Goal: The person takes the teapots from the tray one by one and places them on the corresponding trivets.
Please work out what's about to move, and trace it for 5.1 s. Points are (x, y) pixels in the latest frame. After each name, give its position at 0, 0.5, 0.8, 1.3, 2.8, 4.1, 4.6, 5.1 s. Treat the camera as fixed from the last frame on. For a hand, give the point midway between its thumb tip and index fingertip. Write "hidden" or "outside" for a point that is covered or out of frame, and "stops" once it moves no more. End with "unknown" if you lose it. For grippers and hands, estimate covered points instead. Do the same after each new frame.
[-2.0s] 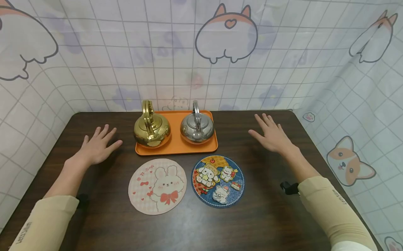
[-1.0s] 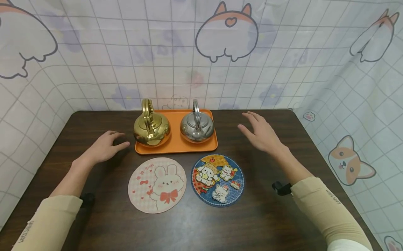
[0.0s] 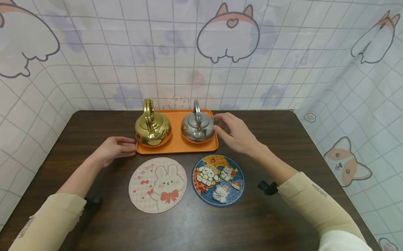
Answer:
right hand: (212, 123) (193, 130) (181, 134) (167, 129) (150, 126) (155, 124) (153, 126) (153, 126)

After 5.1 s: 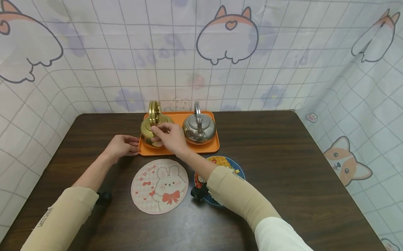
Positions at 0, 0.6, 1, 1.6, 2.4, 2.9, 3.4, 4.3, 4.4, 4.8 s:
gold teapot: (157, 130) (157, 130) (158, 131) (158, 133) (160, 135) (160, 137) (159, 139) (157, 141) (157, 141) (156, 145)
right hand: (154, 128) (156, 130) (157, 132) (158, 133) (159, 137) (160, 138) (159, 140) (156, 146) (156, 147) (155, 150)

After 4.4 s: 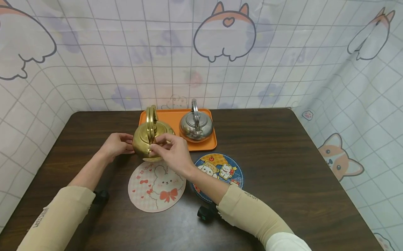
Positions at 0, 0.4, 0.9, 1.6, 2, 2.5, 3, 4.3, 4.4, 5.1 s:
gold teapot: (154, 139) (153, 143) (152, 147) (152, 155) (152, 159) (152, 164) (151, 168) (153, 174) stops
right hand: (153, 145) (152, 148) (152, 153) (154, 161) (154, 165) (154, 169) (154, 174) (154, 184) (154, 184) (159, 178)

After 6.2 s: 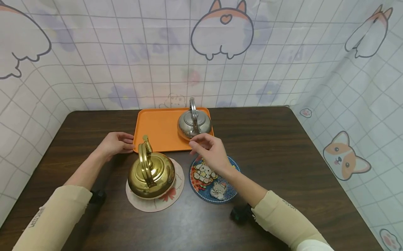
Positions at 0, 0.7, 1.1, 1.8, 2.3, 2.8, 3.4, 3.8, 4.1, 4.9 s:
silver teapot: (194, 124) (194, 124) (194, 124) (194, 124) (194, 124) (194, 124) (195, 124) (199, 122) (199, 121) (203, 125)
right hand: (191, 143) (200, 129) (199, 125) (196, 125) (194, 125) (191, 125) (194, 125) (196, 122) (197, 122) (203, 127)

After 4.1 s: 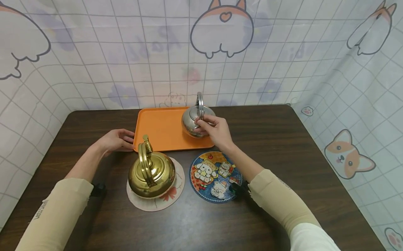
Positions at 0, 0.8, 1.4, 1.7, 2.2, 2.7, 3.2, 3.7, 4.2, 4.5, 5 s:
silver teapot: (199, 120) (203, 124) (206, 130) (208, 133) (210, 138) (212, 142) (214, 146) (217, 151) (219, 156) (220, 159) (221, 163)
right hand: (197, 121) (203, 126) (207, 134) (208, 137) (211, 142) (213, 146) (216, 149) (219, 154) (222, 160) (223, 163) (224, 168)

